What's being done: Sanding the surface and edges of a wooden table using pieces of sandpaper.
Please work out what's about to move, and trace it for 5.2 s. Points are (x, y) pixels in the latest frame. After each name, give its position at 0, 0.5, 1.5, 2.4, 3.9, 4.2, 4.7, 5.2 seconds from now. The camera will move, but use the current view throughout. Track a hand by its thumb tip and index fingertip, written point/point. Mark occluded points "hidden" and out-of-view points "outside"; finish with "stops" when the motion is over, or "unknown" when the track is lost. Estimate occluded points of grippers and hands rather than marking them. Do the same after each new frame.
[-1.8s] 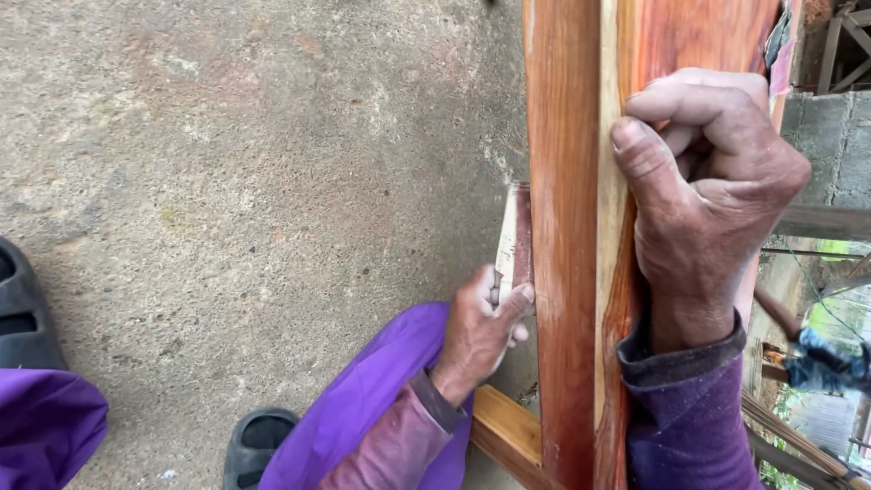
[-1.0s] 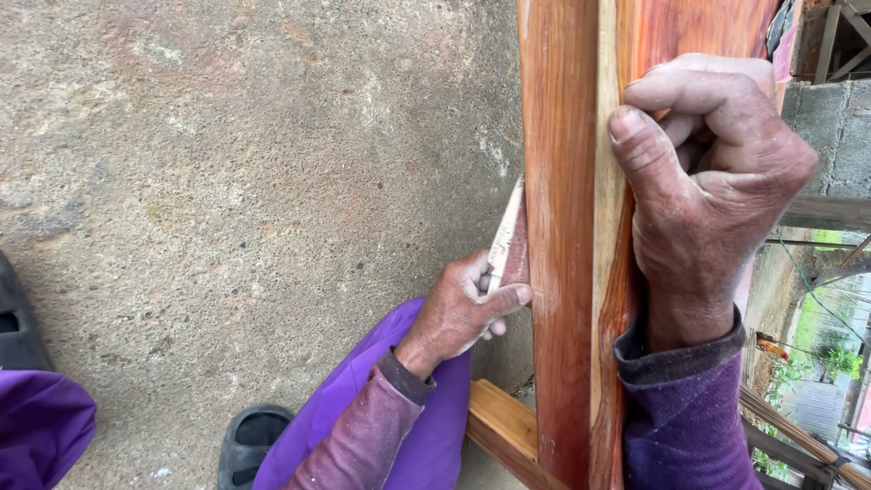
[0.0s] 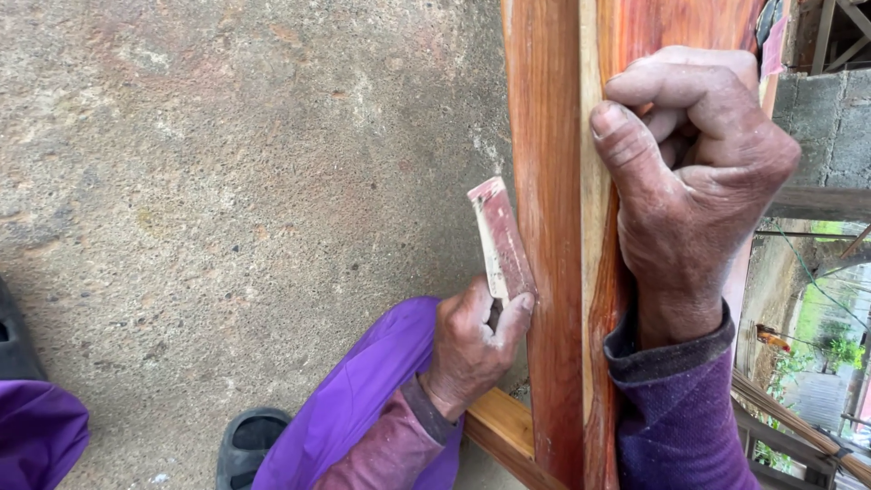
folded reddish-brown sandpaper strip: (502, 245) (499, 219) (509, 237) (502, 242) (519, 242) (514, 247) (505, 235) (514, 249)
left hand: (527, 298)/(512, 292) (523, 273)/(498, 285) (524, 290)/(512, 303) (504, 284)/(519, 263) (530, 293)/(519, 289) (525, 297)/(507, 303) (511, 280)/(510, 294) (526, 294)/(518, 298)

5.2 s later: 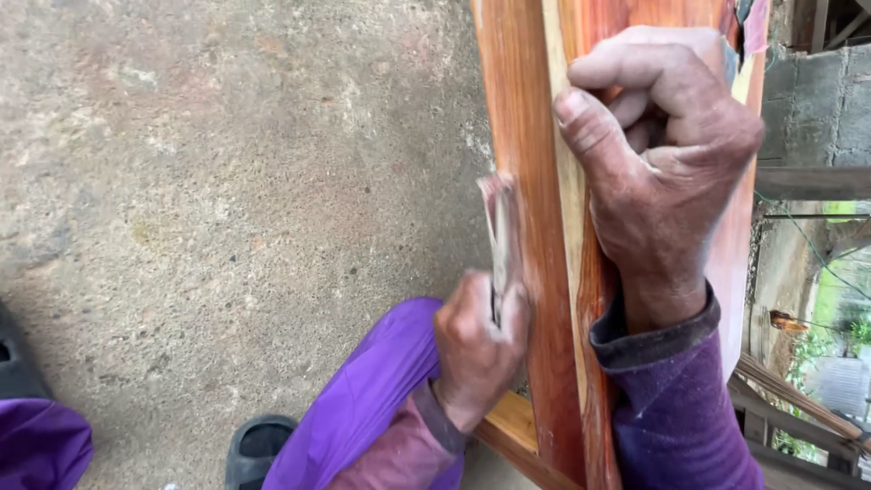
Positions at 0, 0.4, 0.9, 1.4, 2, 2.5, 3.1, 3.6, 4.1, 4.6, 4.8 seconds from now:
folded reddish-brown sandpaper strip: (502, 242) (500, 249) (503, 250) (500, 244) (278, 111) (500, 234) (372, 102) outside outside outside (461, 0)
left hand: (516, 287)/(508, 291) (516, 293)/(509, 303) (517, 294)/(506, 299) (521, 287)/(503, 298) (345, 159)/(335, 169) (519, 279)/(493, 286) (407, 140)/(399, 156) (457, 49)/(437, 79) (444, 47)/(427, 80) (474, 50)/(450, 74) (477, 65)/(452, 87)
right hand: (565, 91)/(585, 86) (574, 93)/(593, 93) (561, 90)/(585, 93) (571, 91)/(590, 87) (573, 89)/(591, 88) (568, 92)/(588, 92) (585, 116)/(608, 108) (577, 84)/(627, 67) (579, 36)/(623, 25) (579, 73)/(626, 26) (573, 82)/(625, 41)

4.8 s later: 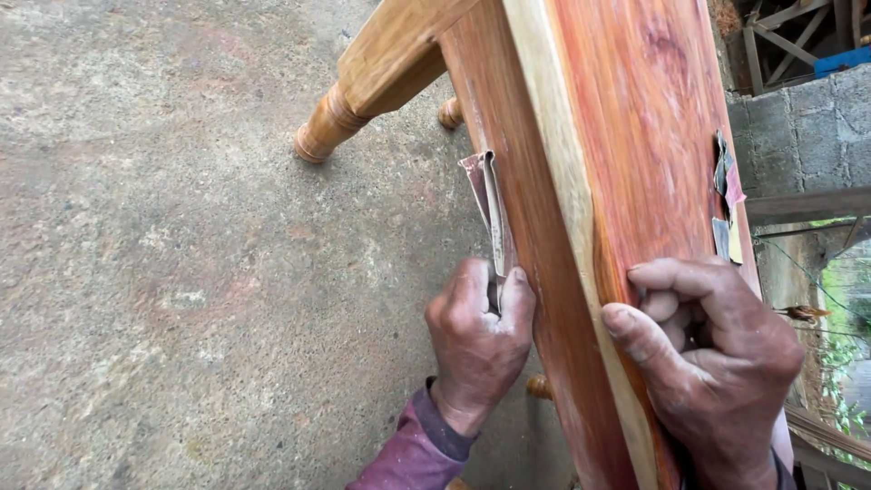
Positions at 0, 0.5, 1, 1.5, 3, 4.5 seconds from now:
left hand: (515, 271)/(497, 292) (516, 270)/(512, 288) (514, 259)/(507, 281) (513, 260)/(511, 278) (520, 283)/(507, 293) (518, 280)/(513, 292)

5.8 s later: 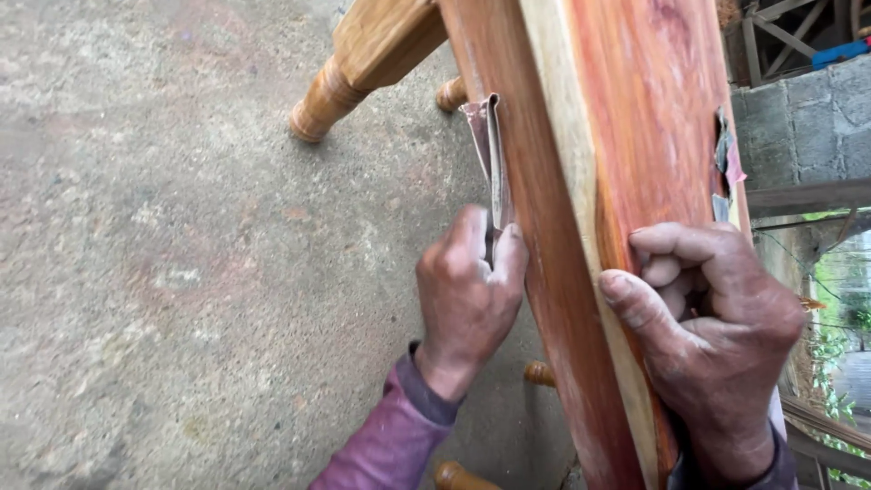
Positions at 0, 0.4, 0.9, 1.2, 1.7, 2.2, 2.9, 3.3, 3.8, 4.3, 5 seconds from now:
folded reddish-brown sandpaper strip: (491, 165) (493, 201) (499, 171) (519, 220) (511, 211) (503, 172) (474, 233) (514, 209) (499, 179) (562, 231) (530, 223)
left hand: (503, 226)/(499, 236) (505, 255)/(504, 261) (509, 232)/(511, 245) (533, 275)/(530, 288) (530, 269)/(520, 288) (525, 233)/(510, 253) (503, 281)/(494, 295) (537, 252)/(533, 268) (529, 230)/(518, 246) (580, 286)/(567, 304) (559, 274)/(547, 286)
right hand: (607, 272)/(647, 239) (601, 275)/(636, 241) (604, 270)/(640, 237) (608, 263)/(640, 232) (603, 264)/(637, 234) (611, 259)/(644, 229) (640, 243)/(666, 221) (626, 252)/(653, 233) (618, 258)/(643, 240) (642, 257)/(660, 230) (632, 257)/(658, 235)

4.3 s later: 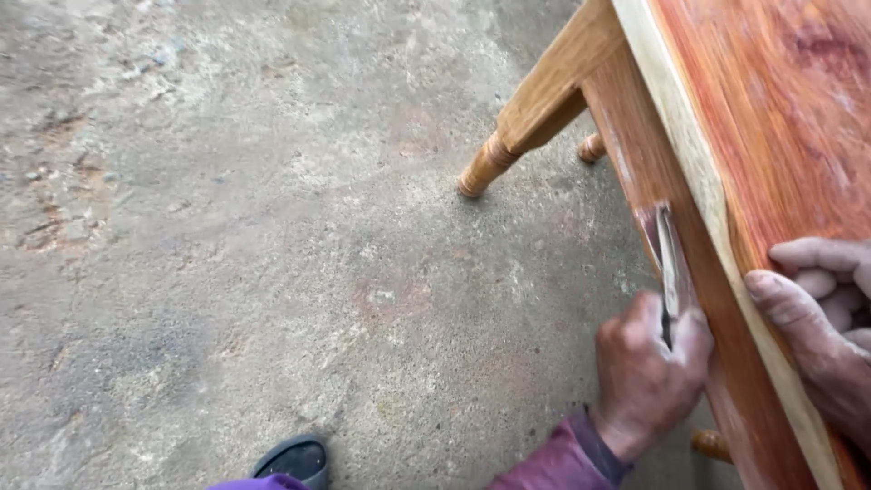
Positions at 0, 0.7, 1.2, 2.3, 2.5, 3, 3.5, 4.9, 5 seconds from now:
folded reddish-brown sandpaper strip: (668, 261) (639, 255) (610, 208) (592, 218) (641, 262) (606, 234) (642, 229) (593, 193) (611, 225)
left hand: (689, 310)/(678, 327) (669, 301)/(659, 312) (640, 264)/(635, 280) (622, 263)/(614, 280) (664, 294)/(648, 306) (644, 282)/(623, 285) (684, 268)/(657, 257) (618, 244)/(608, 267) (640, 253)/(628, 276)
right hand: (760, 286)/(784, 262) (737, 281)/(763, 261) (734, 278)/(763, 257) (719, 278)/(748, 259) (716, 282)/(745, 263) (729, 278)/(755, 262) (732, 273)/(760, 257) (723, 273)/(748, 254) (720, 275)/(750, 257)

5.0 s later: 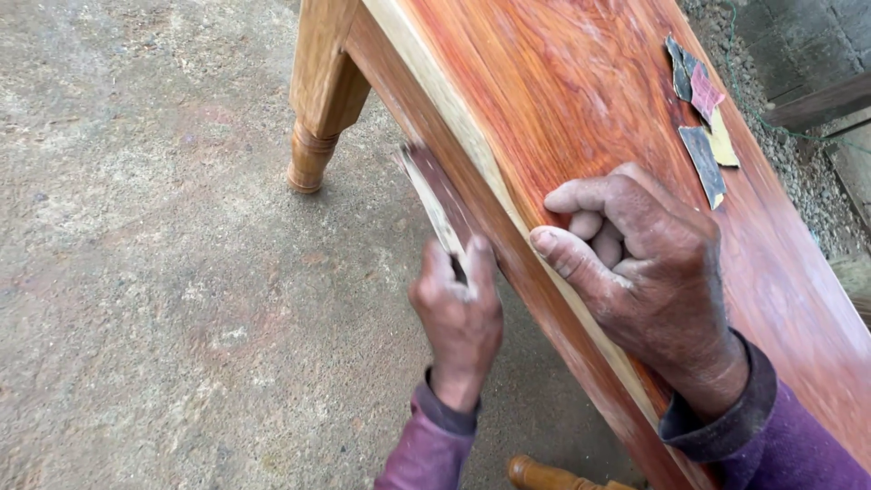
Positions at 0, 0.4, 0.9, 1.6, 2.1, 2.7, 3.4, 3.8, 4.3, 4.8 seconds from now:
folded reddish-brown sandpaper strip: (438, 201) (437, 204) (437, 202) (439, 217) (407, 179) (419, 176) (426, 185) (437, 212) (438, 218) (444, 220)
left hand: (472, 225)/(473, 250) (473, 227)/(473, 249) (472, 240)/(473, 254) (473, 232)/(480, 252) (452, 221)/(459, 241) (460, 222)/(462, 245) (464, 237)/(465, 251) (471, 239)/(471, 255) (472, 247)/(472, 259) (479, 252)/(482, 269)

